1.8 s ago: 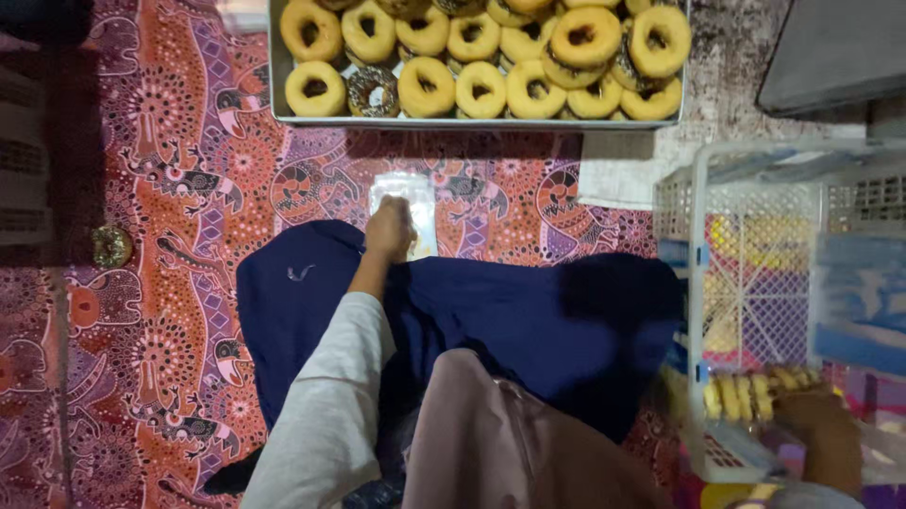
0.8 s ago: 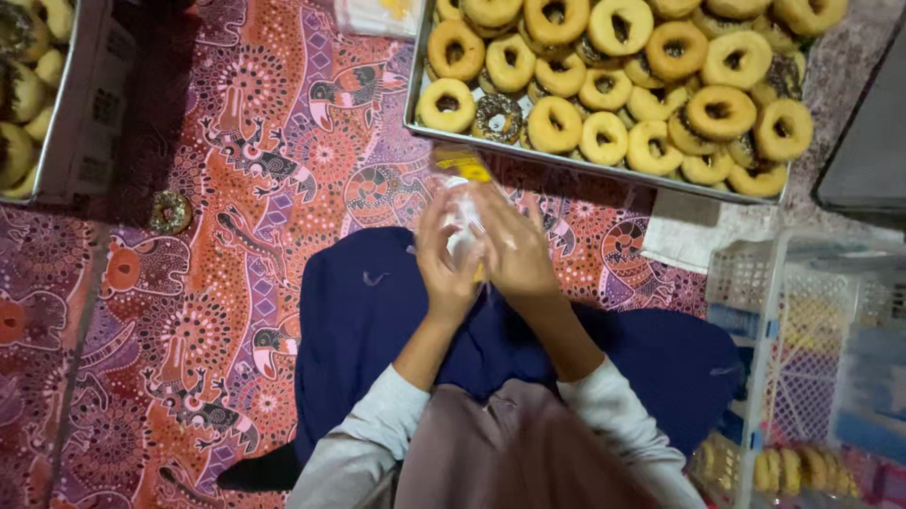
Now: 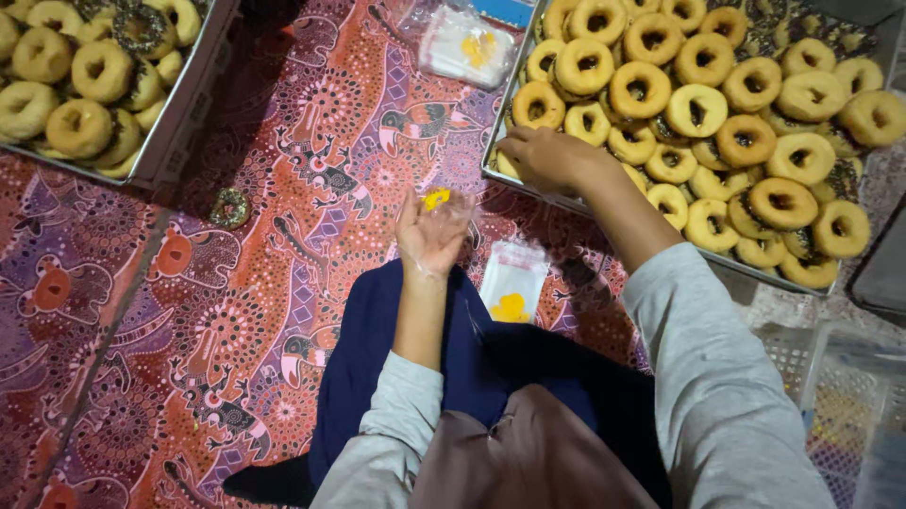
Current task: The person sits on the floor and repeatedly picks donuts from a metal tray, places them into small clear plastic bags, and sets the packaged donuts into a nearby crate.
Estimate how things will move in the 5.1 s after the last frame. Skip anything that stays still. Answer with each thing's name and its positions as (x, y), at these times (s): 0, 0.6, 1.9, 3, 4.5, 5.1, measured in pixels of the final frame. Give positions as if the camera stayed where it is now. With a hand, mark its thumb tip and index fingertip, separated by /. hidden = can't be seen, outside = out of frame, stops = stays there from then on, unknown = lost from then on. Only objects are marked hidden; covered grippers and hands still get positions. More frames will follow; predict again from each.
clear plastic bag with yellow print: (440, 226) (461, 233) (445, 342) (426, 300) hidden (588, 327)
chocolate sprinkle donut: (511, 161) (521, 258) (447, 355) (425, 297) hidden (588, 327)
clear plastic bag with yellow print: (512, 283) (512, 283) (512, 283) (512, 283) (548, 284) (476, 258)
chocolate sprinkle donut: (633, 180) (633, 180) (633, 180) (633, 180) (633, 180) (636, 234)
left hand: (407, 191)/(433, 194) (414, 211)/(443, 190) (431, 319)/(439, 309) (408, 330)/(413, 335) (549, 303)/(531, 274) (452, 221)/(478, 218)
right hand: (529, 165)/(507, 150) (517, 284)/(545, 236) (446, 338)/(439, 323) (474, 315)/(471, 319) (550, 311)/(552, 287) (614, 242)/(648, 209)

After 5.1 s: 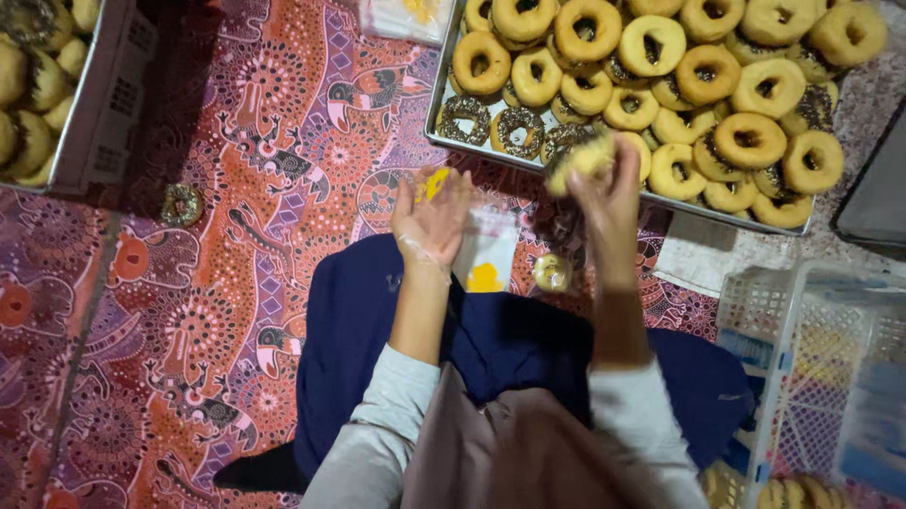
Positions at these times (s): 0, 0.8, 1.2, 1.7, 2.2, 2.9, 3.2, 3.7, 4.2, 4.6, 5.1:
clear plastic bag with yellow print: (430, 212) (491, 210) (471, 230) (403, 310) (414, 300) (410, 305) (405, 312) (554, 255) (563, 267) stops
chocolate sprinkle donut: (580, 164) (499, 216) (474, 233) (402, 330) (412, 312) (410, 313) (405, 312) (556, 254) (563, 267) stops
clear plastic bag with yellow print: (486, 252) (486, 252) (486, 252) (486, 252) (486, 252) (486, 252) (486, 252) (493, 234) (520, 251) (545, 230) (478, 210)
left hand: (400, 176)/(426, 169) (508, 252)/(473, 218) (503, 309)/(491, 270) (381, 295)/(384, 293) (388, 295)/(394, 283) (375, 297)/(383, 299) (375, 312)/(378, 323) (489, 243)/(491, 224) (492, 226)/(481, 201) (514, 248)/(499, 214) (458, 170)/(463, 170)
right hand: (561, 176)/(598, 138) (505, 242)/(513, 197) (493, 256)/(493, 211) (401, 313)/(402, 311) (439, 251)/(433, 228) (428, 281)/(416, 278) (429, 298)/(435, 306) (561, 241)/(586, 227) (518, 241)/(518, 228) (529, 259)/(541, 225) (607, 149)/(662, 118)

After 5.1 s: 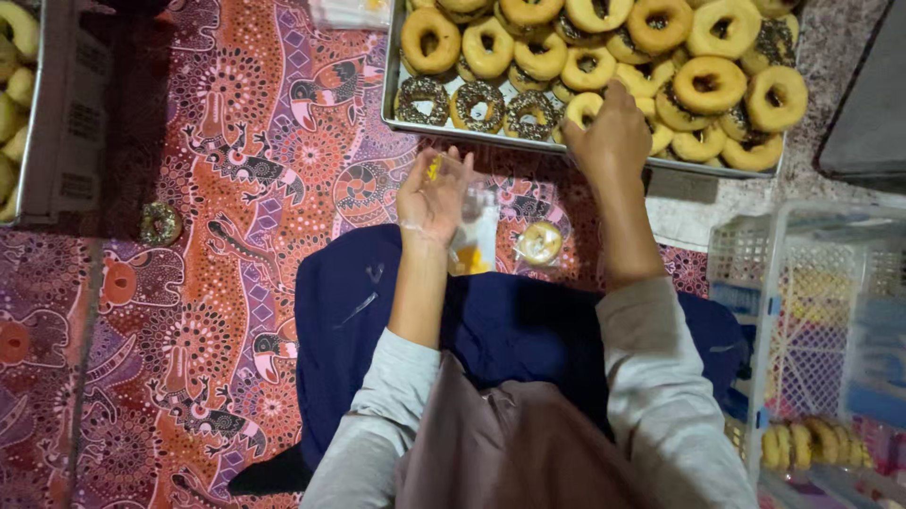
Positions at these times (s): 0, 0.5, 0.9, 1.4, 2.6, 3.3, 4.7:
clear plastic bag with yellow print: (436, 195) (442, 200) (430, 194) (366, 309) (361, 295) (544, 238) hidden
chocolate sprinkle donut: (585, 115) (463, 196) (446, 186) (385, 315) (376, 294) (542, 238) hidden
clear plastic bag with yellow print: (474, 233) (474, 233) (474, 233) (474, 233) (474, 233) (474, 233) (446, 215)
left hand: (421, 158)/(426, 157) (411, 159)/(434, 150) (431, 229)/(400, 206) (362, 279)/(364, 269) (346, 300)/(347, 311) (540, 236)/(518, 231) (452, 223)/(449, 219)
right hand: (567, 119)/(618, 79) (462, 226)/(490, 182) (442, 231)/(468, 186) (395, 303)/(388, 292) (411, 282)/(410, 288) (565, 240)/(568, 232) (655, 273)/(662, 258)

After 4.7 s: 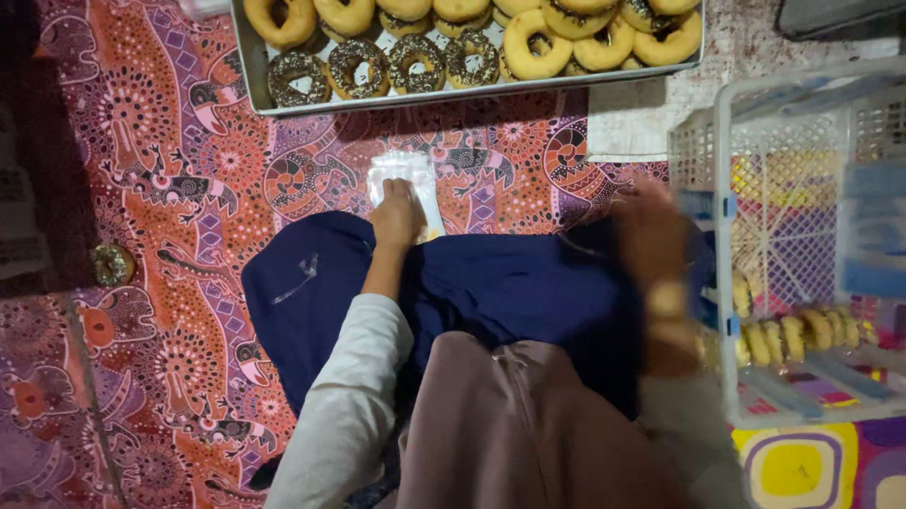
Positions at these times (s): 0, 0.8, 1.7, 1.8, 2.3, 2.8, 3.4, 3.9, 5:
clear plastic bag with yellow print: (403, 191) (456, 150) (403, 131) (398, 133) (398, 113) (377, 152) (358, 187) (339, 304) (347, 296)
chocolate sprinkle donut: (583, 4) (583, 4) (463, 145) (443, 160) (419, 138) (391, 160) (360, 183) (350, 319) (355, 305)
left hand: (410, 199)/(407, 195) (473, 181)/(444, 151) (350, 104)/(381, 69) (337, 115)/(372, 63) (427, 198)/(392, 180) (416, 209)/(351, 194) (418, 262)/(387, 237) (317, 296)/(319, 291) (302, 298)/(324, 286)
right hand: (619, 209)/(624, 190) (479, 183)/(470, 141) (462, 200)/(499, 126) (449, 200)/(474, 133) (447, 178)/(447, 127) (411, 189)/(405, 138) (394, 215)/(376, 168) (345, 308)/(363, 308) (362, 277)/(342, 279)

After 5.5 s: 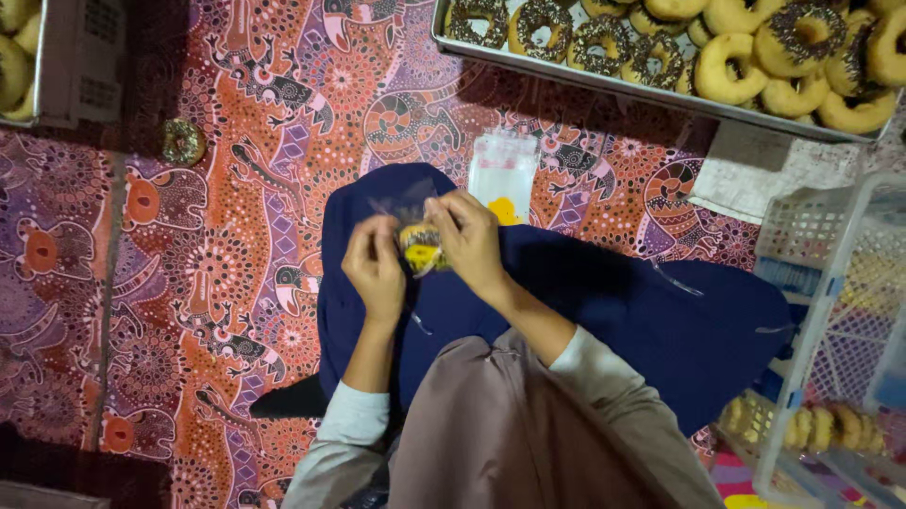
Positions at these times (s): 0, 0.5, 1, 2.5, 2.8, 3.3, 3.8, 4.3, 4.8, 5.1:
clear plastic bag with yellow print: (419, 238) (420, 228) (407, 241) hidden (587, 204) stops
chocolate sprinkle donut: (422, 247) (421, 238) (408, 239) hidden (587, 204) stops
clear plastic bag with yellow print: (503, 175) (503, 175) (503, 175) (610, 126) (580, 120) (535, 96) (536, 125) (410, 251) (416, 233) (415, 258)
chocolate sprinkle donut: (801, 38) (801, 38) (801, 38) (801, 38) (801, 38) (627, 157) (554, 150) (408, 265) (415, 245) (420, 268)
left hand: (381, 219)/(388, 218) (392, 213)/(397, 210) (374, 254)/(381, 259) (583, 159)/(554, 88) (541, 66)/(553, 71) (479, 59)/(516, 45) (562, 238)/(527, 163) (386, 230)/(400, 223) (390, 238)/(400, 227) (369, 236)/(360, 220)
right hand: (430, 198)/(433, 209) (435, 196)/(435, 211) (434, 232)/(445, 239) (595, 178)/(600, 151) (729, 70)/(849, 63) (602, 188)/(633, 139) (545, 190)/(570, 119) (417, 267)/(426, 265) (455, 194)/(442, 165) (435, 256)/(421, 230)

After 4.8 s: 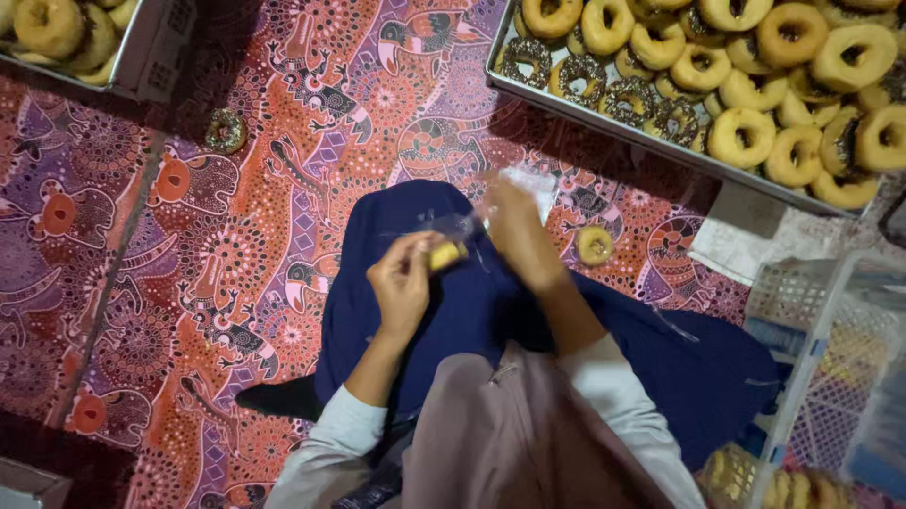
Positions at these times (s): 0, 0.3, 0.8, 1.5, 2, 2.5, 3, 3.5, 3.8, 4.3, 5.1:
clear plastic bag with yellow print: (447, 243) (440, 268) (417, 225) (594, 237) (608, 249) stops
chocolate sprinkle donut: (444, 254) (442, 278) (418, 228) (596, 238) (608, 249) stops
clear plastic bag with yellow print: (529, 194) (529, 194) (529, 194) (525, 197) (570, 196) (593, 189) (554, 174) (543, 163) (539, 159) (538, 172) (434, 273)
chocolate sprinkle donut: (740, 139) (740, 139) (740, 139) (740, 139) (740, 139) (740, 139) (723, 193) (579, 205) (556, 187) (542, 185) (432, 290)
left hand: (420, 245)/(430, 237) (401, 241)/(392, 225) (402, 254)/(402, 267) (516, 214)/(519, 202) (537, 179)/(535, 156) (572, 154)/(564, 139) (517, 138)/(547, 136) (497, 148)/(543, 118) (510, 150)/(563, 137) (555, 261)/(522, 189) (411, 245)/(419, 241)
right hand: (485, 214)/(476, 186) (454, 270)/(442, 244) (462, 245)/(464, 250) (617, 218)/(627, 212) (577, 205)/(590, 174) (599, 236)/(582, 206) (715, 223)/(769, 177) (578, 238)/(611, 201) (568, 226)/(590, 185) (541, 216)/(561, 169) (435, 267)/(434, 258)

